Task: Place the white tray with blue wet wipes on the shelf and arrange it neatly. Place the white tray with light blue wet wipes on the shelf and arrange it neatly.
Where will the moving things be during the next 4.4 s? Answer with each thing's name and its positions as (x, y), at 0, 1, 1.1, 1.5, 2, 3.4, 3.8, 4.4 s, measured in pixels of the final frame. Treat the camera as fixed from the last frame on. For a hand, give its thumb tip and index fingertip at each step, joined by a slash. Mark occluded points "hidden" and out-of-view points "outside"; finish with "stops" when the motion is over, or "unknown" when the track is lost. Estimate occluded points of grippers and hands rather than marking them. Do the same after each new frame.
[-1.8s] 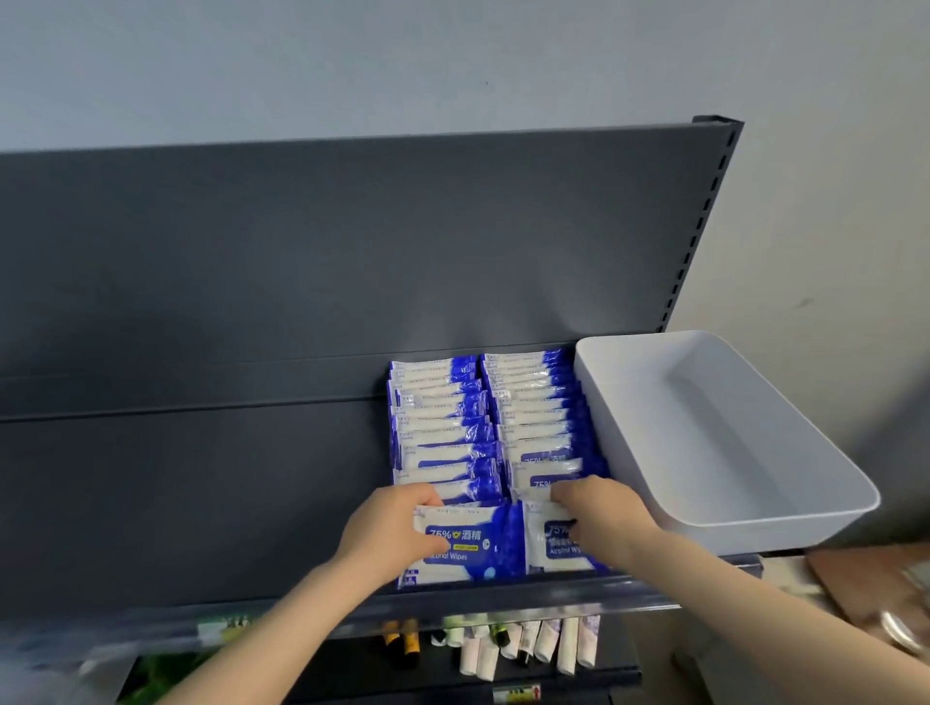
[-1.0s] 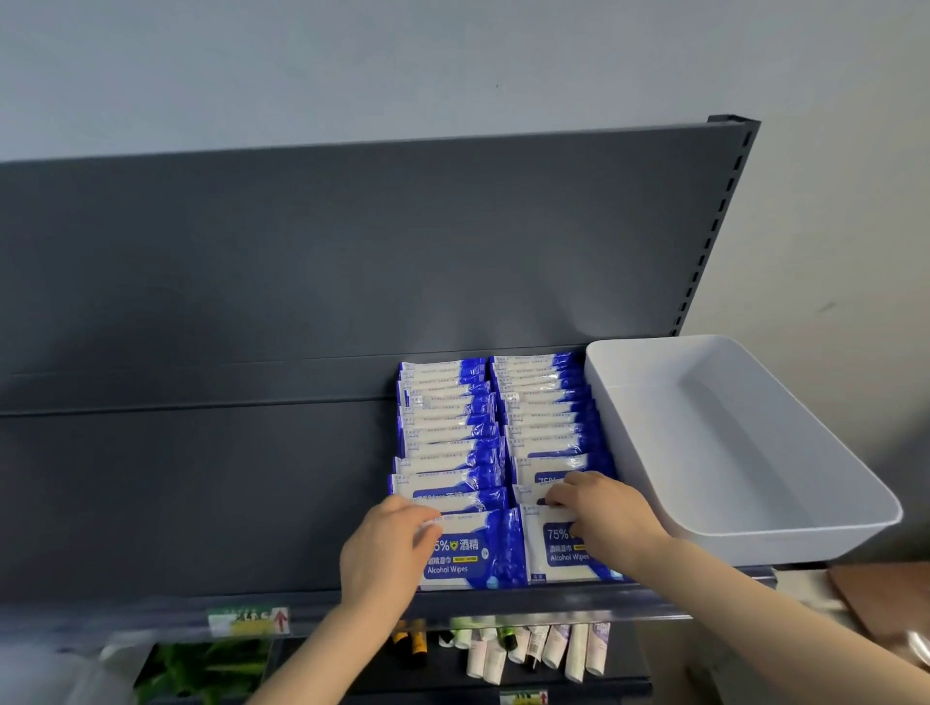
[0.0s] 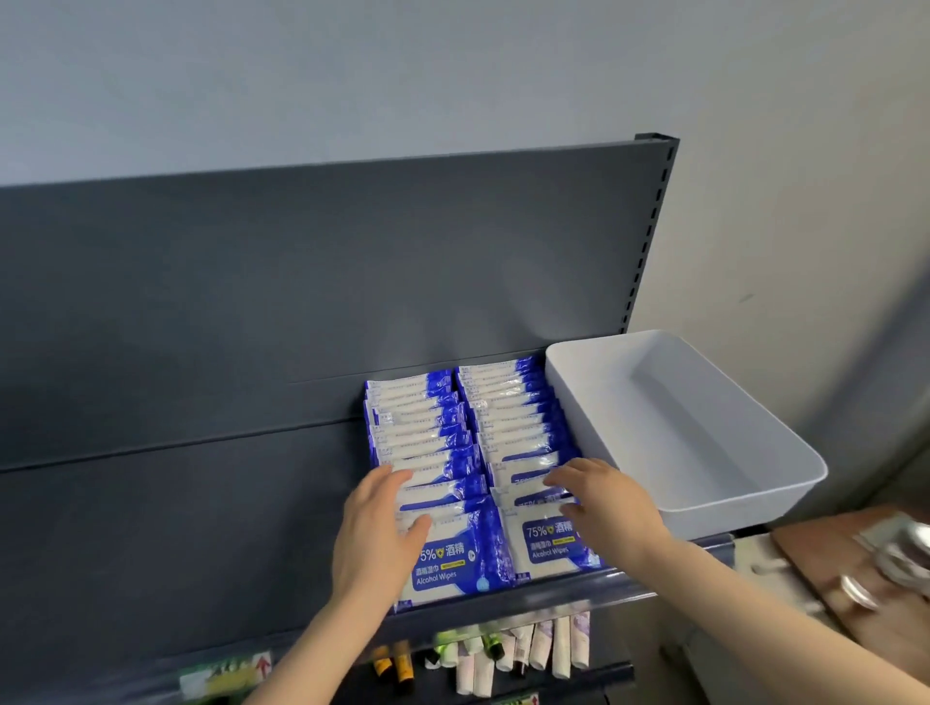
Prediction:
empty white plastic tray: (677, 430) (687, 431) (687, 428) (702, 429) (731, 430) hidden hidden hidden
left hand: (425, 508)/(408, 464) (604, 450)/(599, 410) (603, 451)/(600, 416) (610, 453)/(615, 414) (595, 479)/(621, 419) unknown
right hand: (556, 495)/(536, 468) (783, 433)/(751, 401) (792, 437)/(749, 405) (802, 438)/(761, 418) (855, 426)/(799, 398) outside unknown

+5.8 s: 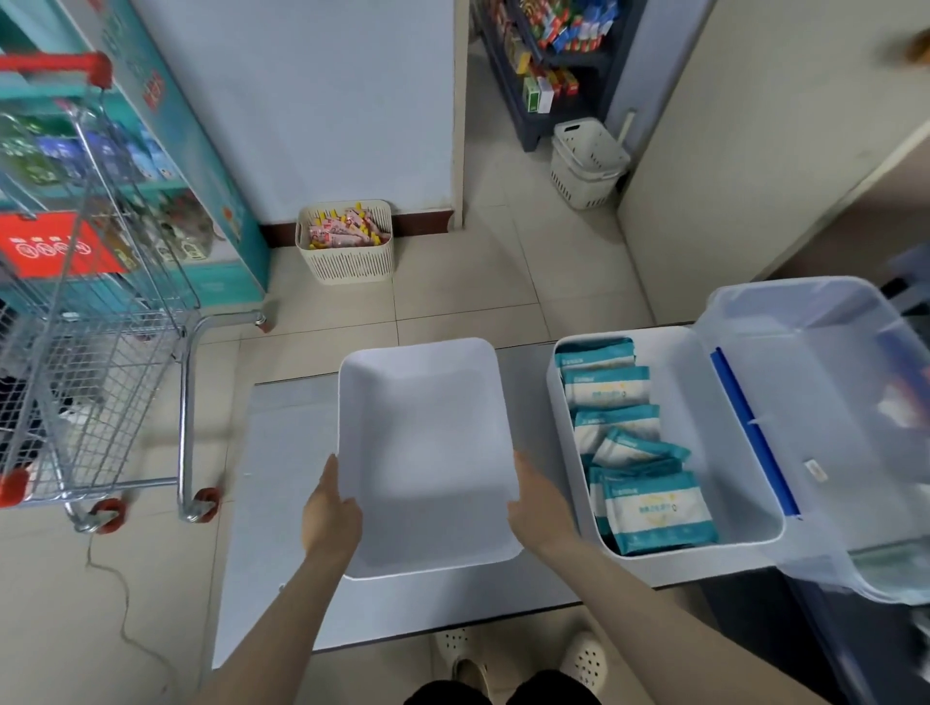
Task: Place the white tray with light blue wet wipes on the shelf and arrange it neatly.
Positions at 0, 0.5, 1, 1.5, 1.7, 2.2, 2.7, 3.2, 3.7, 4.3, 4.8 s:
empty white plastic tray: (427, 455) (470, 444) (470, 444) (470, 444) (470, 444) (470, 444) (470, 444) hidden hidden hidden hidden
white tray with teal wipes: (666, 443) (666, 443) (643, 453) (614, 459) (622, 455) (657, 413) (816, 416) outside outside outside outside
bunch of teal wet wipe packs: (658, 512) (658, 512) (621, 513) (586, 521) (591, 514) (610, 464) (753, 454) outside outside outside outside
bunch of teal wet wipe packs: (638, 454) (638, 454) (599, 459) (572, 467) (578, 461) (603, 400) (739, 374) outside outside outside outside
left hand: (341, 506)/(341, 450) (569, 448)/(558, 402) (584, 449)/(577, 427) (549, 439)/(551, 443) (550, 440)/(556, 445) (578, 373)/(577, 380) (709, 348)/(768, 350) outside outside outside outside
right hand: (515, 500)/(506, 452) (688, 489)/(681, 460) (767, 493)/(750, 456) (720, 487)/(706, 469) (735, 479)/(714, 466) (797, 455)/(773, 432) outside outside outside outside outside

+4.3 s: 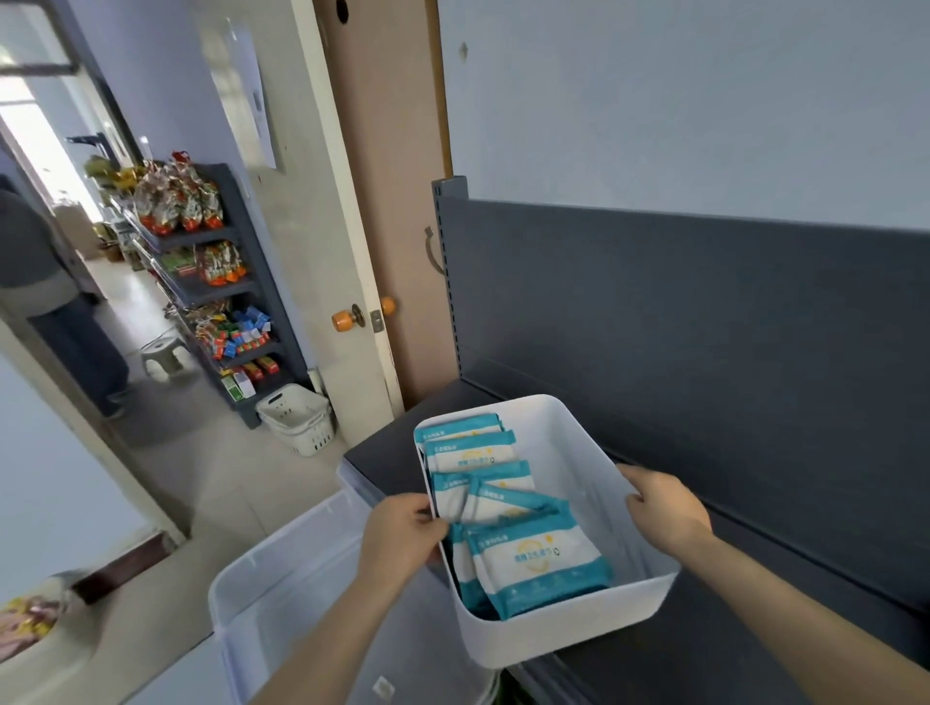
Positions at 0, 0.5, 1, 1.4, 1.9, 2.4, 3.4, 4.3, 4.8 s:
white tray with teal wipes: (541, 526) (535, 525) (486, 468) (481, 456) (481, 448) stops
bunch of teal wet wipe packs: (536, 560) (519, 558) (535, 484) (510, 472) (507, 481) (510, 474) (678, 534) (897, 694) outside
bunch of teal wet wipe packs: (511, 504) (506, 506) (490, 467) (477, 451) (477, 445) (489, 452) (519, 414) (741, 529) (835, 611)
left hand: (443, 527)/(452, 520) (431, 528)/(443, 519) (467, 504)/(454, 498) (454, 484)/(444, 479) (477, 428)/(481, 410) (490, 442)/(490, 453) (496, 398)/(497, 384) (705, 495)/(706, 485) (802, 585)/(816, 579)
right hand: (640, 498)/(605, 475) (545, 559)/(533, 543) (543, 505)/(536, 494) (537, 468)/(514, 452) (528, 471)/(495, 455) (541, 461)/(506, 447) (708, 548)/(701, 512) (899, 684)/(876, 627) outside/(847, 670)

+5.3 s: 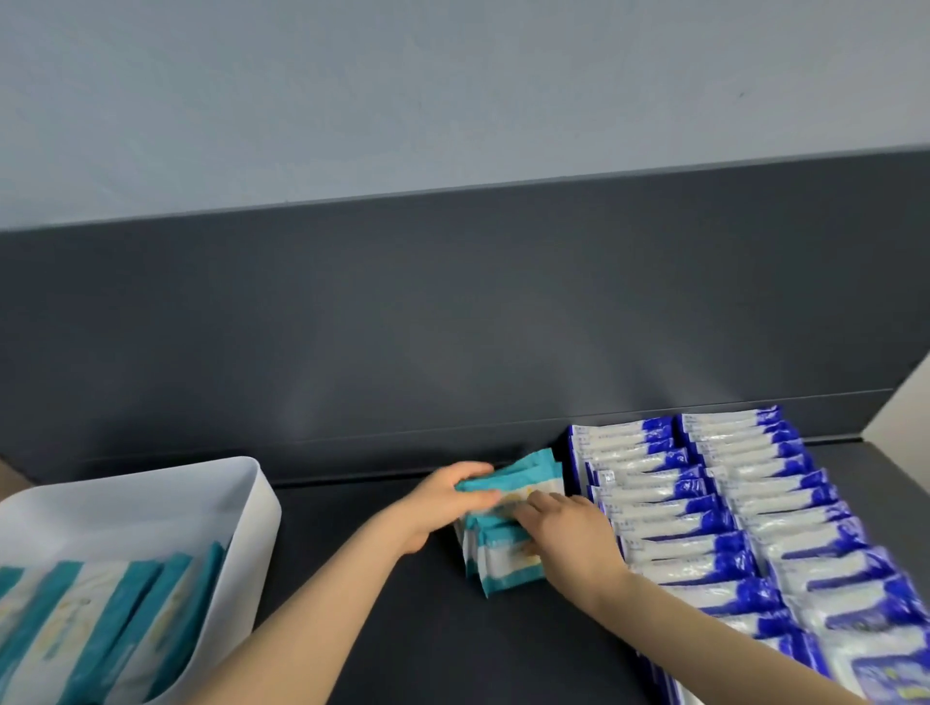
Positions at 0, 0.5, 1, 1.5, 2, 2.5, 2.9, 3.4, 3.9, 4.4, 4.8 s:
bunch of teal wet wipe packs: (520, 554) (523, 503) (533, 538) (528, 538) (531, 532) (533, 530) (539, 536) (530, 513) stops
bunch of teal wet wipe packs: (511, 494) (525, 454) (516, 465) (518, 454) stops
bunch of teal wet wipe packs: (167, 625) (167, 625) (167, 625) (167, 625) (167, 625) (167, 625) (167, 625) (167, 625) (145, 646) (151, 650) (114, 640)
bunch of teal wet wipe packs: (70, 628) (70, 628) (70, 628) (70, 628) (70, 628) (70, 628) (70, 628) (70, 628) (78, 625) (94, 614) (63, 586)
left hand: (501, 495)/(497, 468) (509, 494)/(479, 457) (506, 513)/(486, 475) (512, 518)/(489, 472) (514, 537)/(488, 480) (509, 529)/(493, 482) (478, 537)/(466, 496) (201, 602)/(198, 567) (42, 639)/(19, 630) (84, 626)/(35, 614) (33, 590)/outside
right hand: (553, 579)/(517, 536) (533, 499)/(517, 452) (533, 512)/(518, 449) (547, 558)/(533, 497) (539, 540)/(539, 499) (537, 511)/(534, 478) (524, 503)/(507, 476) (310, 557)/(288, 543) (191, 606)/(163, 608) (180, 598)/(131, 615) (153, 589)/(127, 576)

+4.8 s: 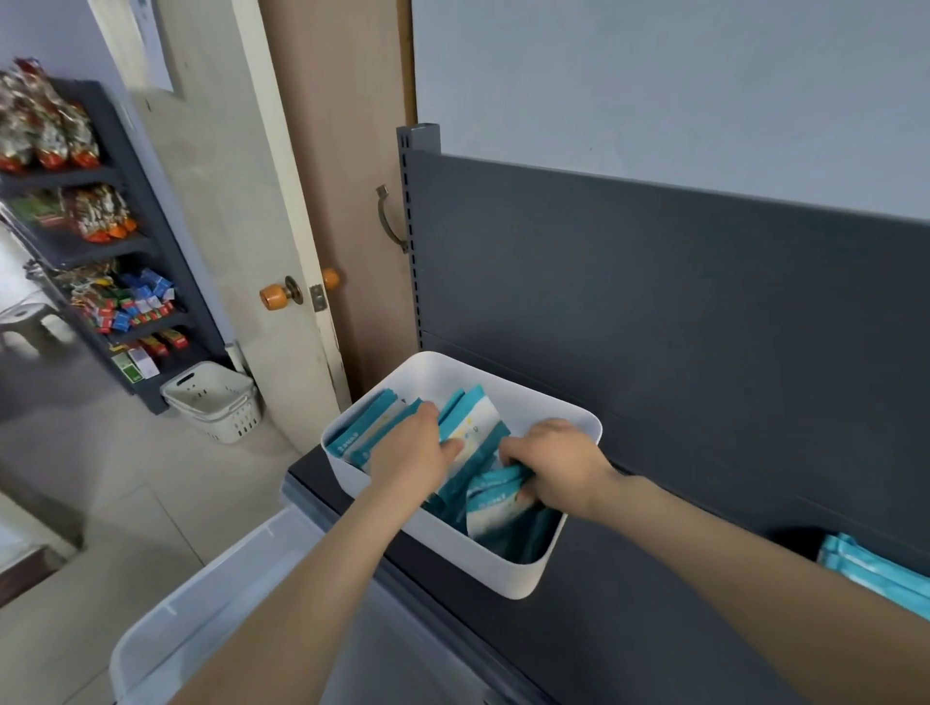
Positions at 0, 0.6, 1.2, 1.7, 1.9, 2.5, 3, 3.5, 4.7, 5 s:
bunch of teal wet wipe packs: (500, 500) (737, 563) outside (919, 702) (922, 694) outside outside outside stops
bunch of teal wet wipe packs: (465, 436) (635, 411) (763, 554) outside outside outside outside outside stops
bunch of teal wet wipe packs: hidden (527, 517) (527, 517) (527, 517) (527, 517) (527, 517) (527, 517) (527, 517) (506, 529) (508, 515)
bunch of teal wet wipe packs: hidden (450, 479) (450, 479) (450, 479) (450, 479) (450, 479) (450, 479) (450, 479) (467, 489) (475, 498)
left hand: (458, 429)/(440, 411) (621, 409)/(600, 387) (761, 558)/(743, 520) outside outside outside/(870, 691) outside/(922, 690) outside/(875, 681) (458, 474)/(454, 471) (472, 482)/(464, 481)
right hand: (523, 479)/(510, 458) (750, 573)/(745, 532) outside/(893, 691) outside/(913, 643) outside/(922, 661) outside outside outside/(918, 644) (516, 506)/(484, 496) (531, 493)/(504, 480)

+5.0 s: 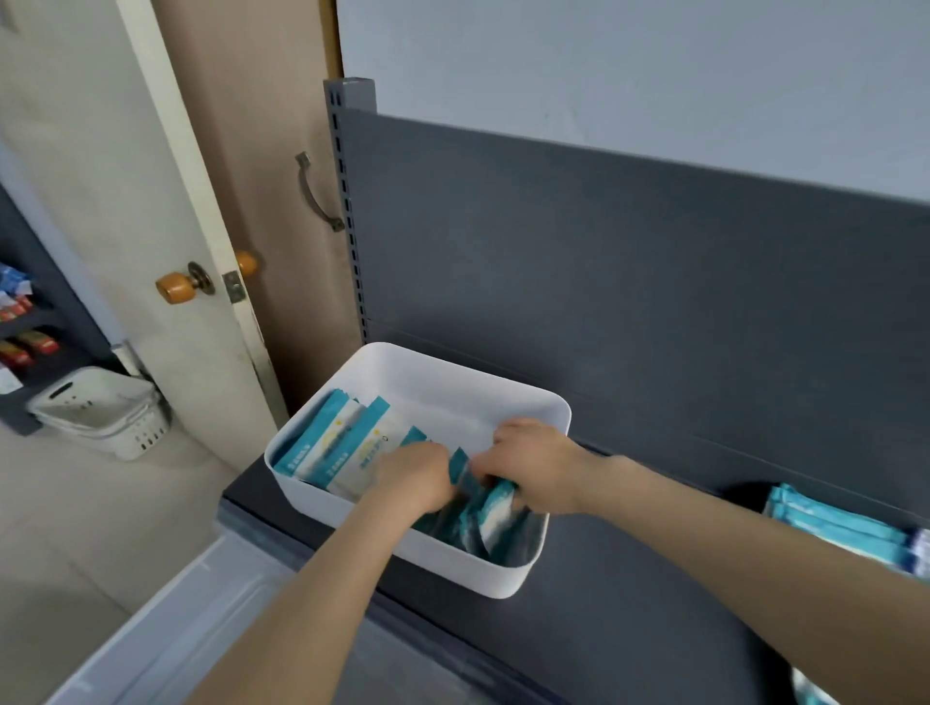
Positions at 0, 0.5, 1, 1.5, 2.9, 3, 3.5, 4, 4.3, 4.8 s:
bunch of teal wet wipe packs: (494, 516) (708, 506) outside outside outside outside outside hidden hidden hidden
bunch of teal wet wipe packs: (448, 497) (489, 499) (740, 534) (774, 676) (724, 505) (707, 502) (718, 518) (716, 493) stops
left hand: (445, 482)/(435, 481) (504, 512)/(482, 481) (727, 534)/(702, 503) (770, 680)/(743, 633) (695, 487)/(702, 435) (688, 498)/(670, 444) (698, 503)/(682, 458) (478, 440)/(480, 425) (371, 434)/(350, 405) (376, 445)/(353, 414)
right hand: (512, 487)/(482, 477) (717, 504)/(700, 458) outside outside (794, 539)/(777, 490) (782, 536)/(760, 496) (776, 543)/(746, 509) (581, 464)/(551, 432) (478, 491)/(441, 463) (445, 507)/(394, 467)

